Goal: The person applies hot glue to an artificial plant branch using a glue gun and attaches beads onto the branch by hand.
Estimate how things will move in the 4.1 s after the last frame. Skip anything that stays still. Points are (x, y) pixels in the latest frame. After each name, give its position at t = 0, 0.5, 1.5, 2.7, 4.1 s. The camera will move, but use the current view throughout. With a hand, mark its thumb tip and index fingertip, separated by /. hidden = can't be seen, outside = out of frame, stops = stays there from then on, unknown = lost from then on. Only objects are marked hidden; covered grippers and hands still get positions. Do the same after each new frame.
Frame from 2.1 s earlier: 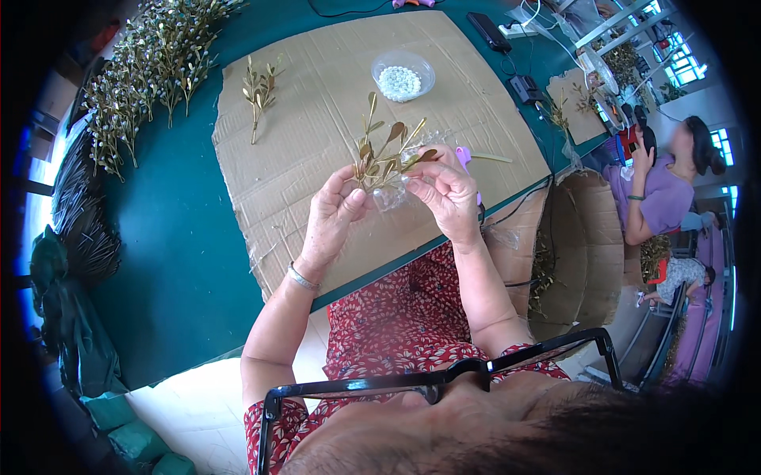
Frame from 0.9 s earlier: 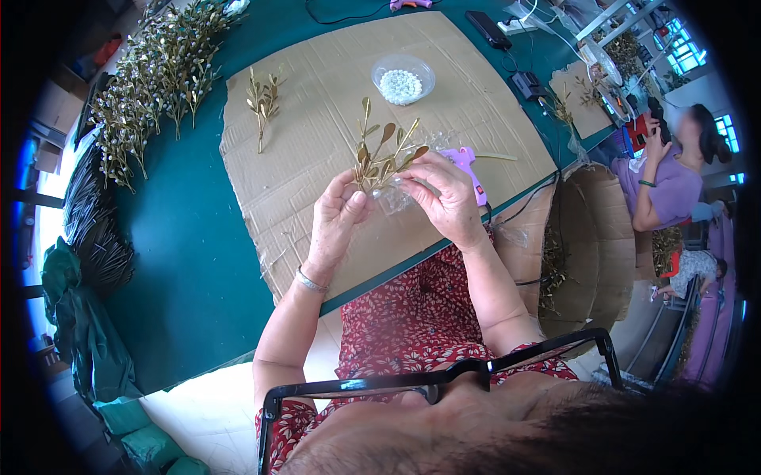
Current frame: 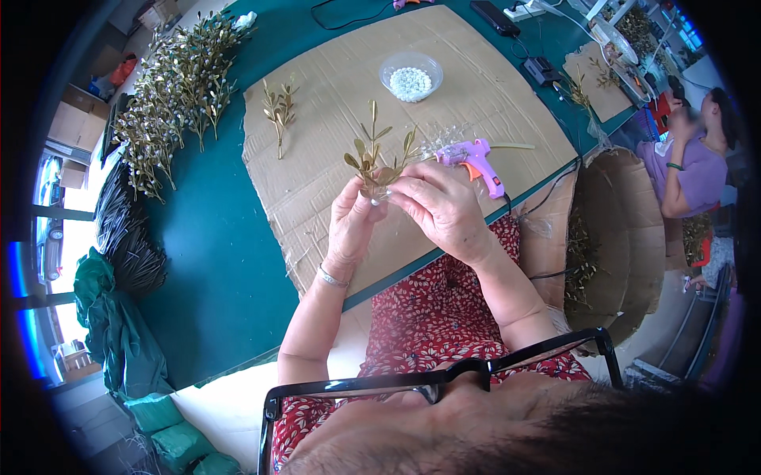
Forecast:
gold artificial leaf branch: (376, 167) (369, 163) (378, 155) (387, 161) (348, 147)
pink hot glue gun: (472, 154) (472, 154) (507, 183) (500, 186) (497, 166)
left hand: (365, 195)/(378, 172) (361, 188)/(370, 171) (370, 181)/(363, 156) (378, 187)/(368, 159) (351, 177)/(345, 156)
right hand: (396, 198)/(399, 185) (444, 180)/(451, 160) (500, 209)/(491, 195) (492, 208)/(488, 208) (499, 192)/(495, 179)

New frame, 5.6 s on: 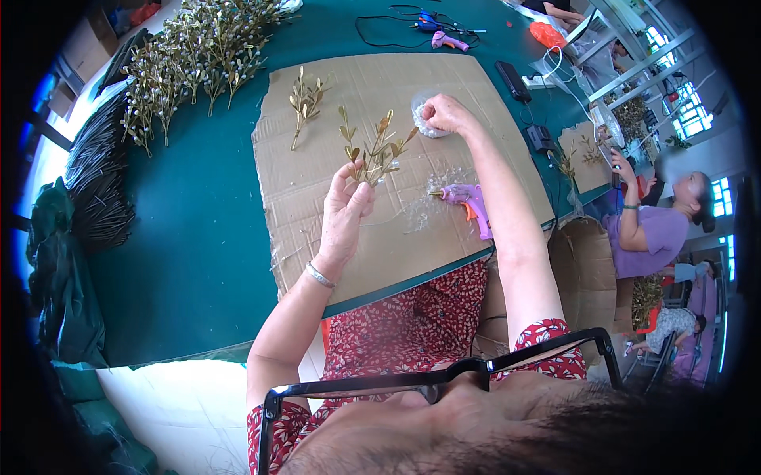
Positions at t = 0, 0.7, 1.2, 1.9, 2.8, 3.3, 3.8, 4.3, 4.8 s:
gold artificial leaf branch: (373, 154) (382, 164) (398, 178) (396, 180) (396, 176) (398, 176) (378, 159) (369, 157) (368, 162)
pink hot glue gun: (467, 197) (467, 197) (467, 197) (467, 197) (467, 197) (467, 197) (467, 196) (507, 184) (511, 217)
small white bead: hidden (454, 174) (449, 193) (441, 194) (435, 190) (437, 190) hidden hidden hidden
left hand: (367, 186)/(361, 163) (374, 194)/(371, 174) (389, 205)/(380, 175) (382, 208)/(373, 176) (385, 203)/(376, 173) (386, 203)/(378, 173) (366, 187)/(366, 169) (364, 185)/(362, 171) (371, 191)/(369, 168)
right hand: (428, 122)/(426, 117) (462, 175)/(452, 168) (452, 197)/(447, 185) (450, 197)/(446, 188) (440, 198)/(441, 191) (440, 198)/(443, 191) (474, 216)/(482, 203) (502, 210)/(507, 197) (492, 244)/(488, 220)

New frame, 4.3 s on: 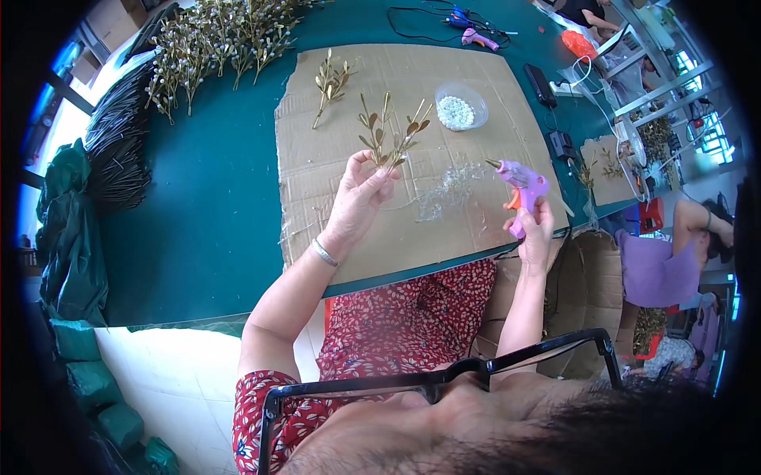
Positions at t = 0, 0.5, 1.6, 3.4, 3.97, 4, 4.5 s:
gold artificial leaf branch: (389, 140) (387, 145) (405, 154) (373, 140) (381, 138) (385, 137) (396, 139)
pink hot glue gun: (526, 184) (527, 216) (476, 210) (491, 191) stops
left hand: (381, 168)/(380, 154) (387, 174)/(387, 152) (398, 178)/(398, 159) (375, 166)/(377, 156) (367, 168)/(367, 157) (376, 168)/(377, 157) (393, 166)/(394, 157)
right hand: (517, 209)/(523, 196) (504, 240)/(502, 215) (462, 228)/(460, 221) (498, 208)/(494, 200) (473, 118)/(476, 114) (472, 111)/(475, 107) (472, 106)/(470, 103)

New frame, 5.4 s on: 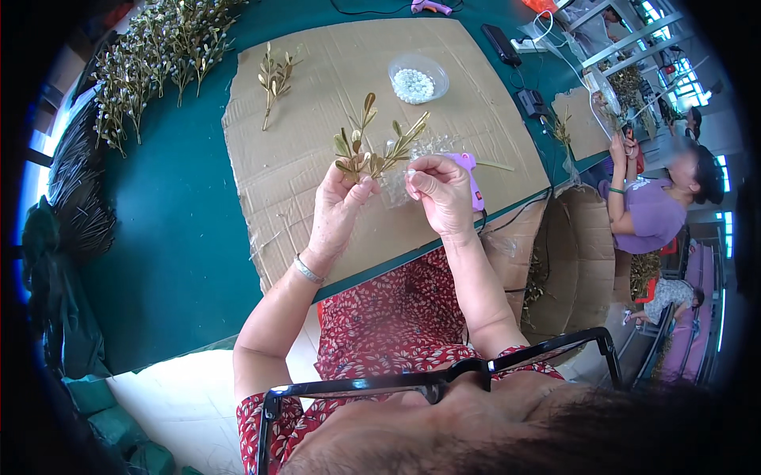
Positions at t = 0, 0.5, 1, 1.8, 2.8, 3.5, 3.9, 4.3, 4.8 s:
gold artificial leaf branch: (370, 150) (380, 157) (383, 156) (395, 157) (391, 155) (360, 152) (359, 151) (359, 149) (348, 141)
small white bead: (410, 173) (408, 173) (408, 173) (413, 173) (408, 169) (377, 168) (377, 168) (377, 166) (364, 163)
left hand: (367, 178)/(363, 156) (374, 180)/(369, 159) (375, 180)/(370, 158) (373, 183)/(363, 157) (371, 183)/(362, 156) (362, 180)/(354, 155) (361, 181)/(352, 155) (361, 180)/(352, 153) (352, 175)/(356, 154)
right hand: (414, 176)/(413, 166) (408, 178)/(411, 163) (410, 179)/(412, 164) (422, 175)/(415, 166) (406, 180)/(412, 167) (379, 175)/(394, 168) (377, 176)/(390, 169) (379, 175)/(392, 166) (434, 173)/(450, 160)

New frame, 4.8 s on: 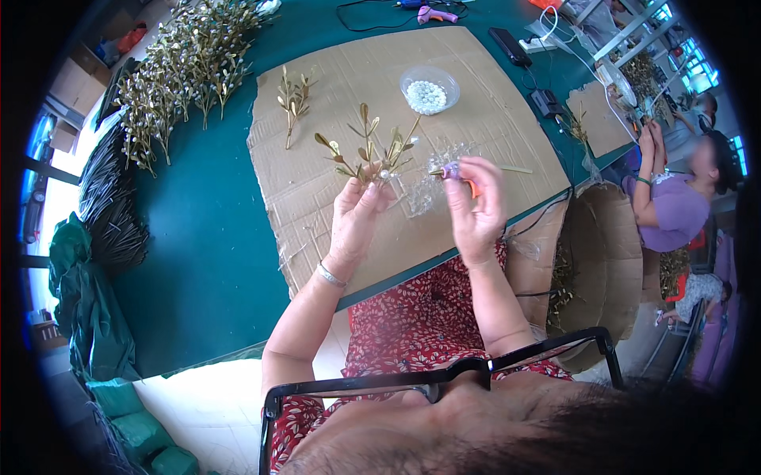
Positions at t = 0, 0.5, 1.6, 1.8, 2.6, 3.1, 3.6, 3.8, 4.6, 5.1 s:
gold artificial leaf branch: (369, 154) (350, 148) (391, 162) (394, 162) (395, 163) (396, 162) (394, 162) (392, 161) (350, 144) (358, 142)
pink hot glue gun: (459, 173) (462, 167) (499, 198) (496, 195) (491, 195) (492, 197) (491, 198) (491, 202) (474, 176) (462, 174)
left hand: (374, 186)/(377, 167) (354, 175)/(363, 158) (381, 184)/(379, 163) (385, 185)/(380, 163) (385, 186)/(381, 164) (385, 184)/(381, 162) (384, 184)/(380, 162) (382, 184)/(379, 163) (353, 172)/(353, 161) (359, 170)/(357, 161)
right hand: (450, 180)/(464, 168) (477, 188)/(478, 175) (484, 224)/(482, 215) (483, 219)/(480, 216) (480, 220)/(478, 208) (481, 219)/(479, 212) (481, 218)/(480, 216) (479, 223)/(479, 221) (484, 185)/(492, 178) (423, 95)/(423, 91)

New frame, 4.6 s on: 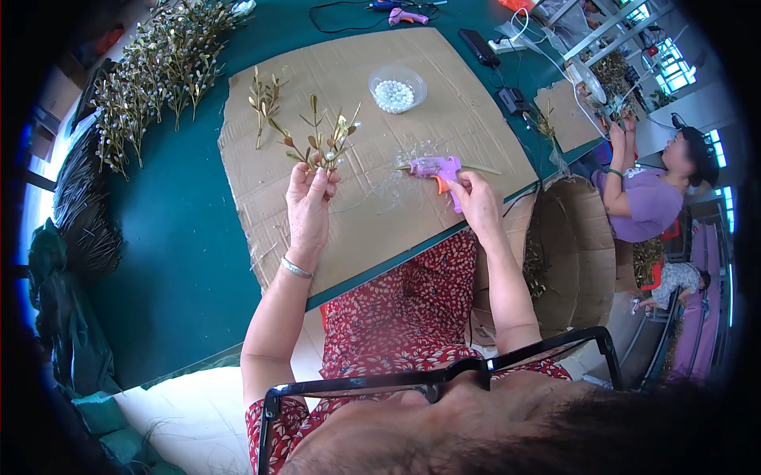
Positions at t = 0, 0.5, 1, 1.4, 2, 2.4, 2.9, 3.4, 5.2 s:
gold artificial leaf branch: (319, 142) (327, 141) (332, 144) (343, 153) (353, 157) (366, 163) stops
small white bead: hidden hidden (405, 106) (412, 164) (417, 166) (411, 164) (404, 167) (402, 164) (397, 166)
left hand: (322, 170)/(322, 160) (328, 169)/(325, 160) (332, 170)/(331, 160) (344, 179)/(343, 163) (348, 181)/(346, 162) (356, 186)/(351, 166) stops
right hand: (453, 180)/(461, 174) (392, 94)/(392, 90) (408, 106)/(400, 104) (420, 165)/(411, 156) (424, 171)/(418, 162) (415, 169)/(414, 162) (405, 170)/(409, 165) (402, 169)/(405, 164) (396, 172)/(397, 162)

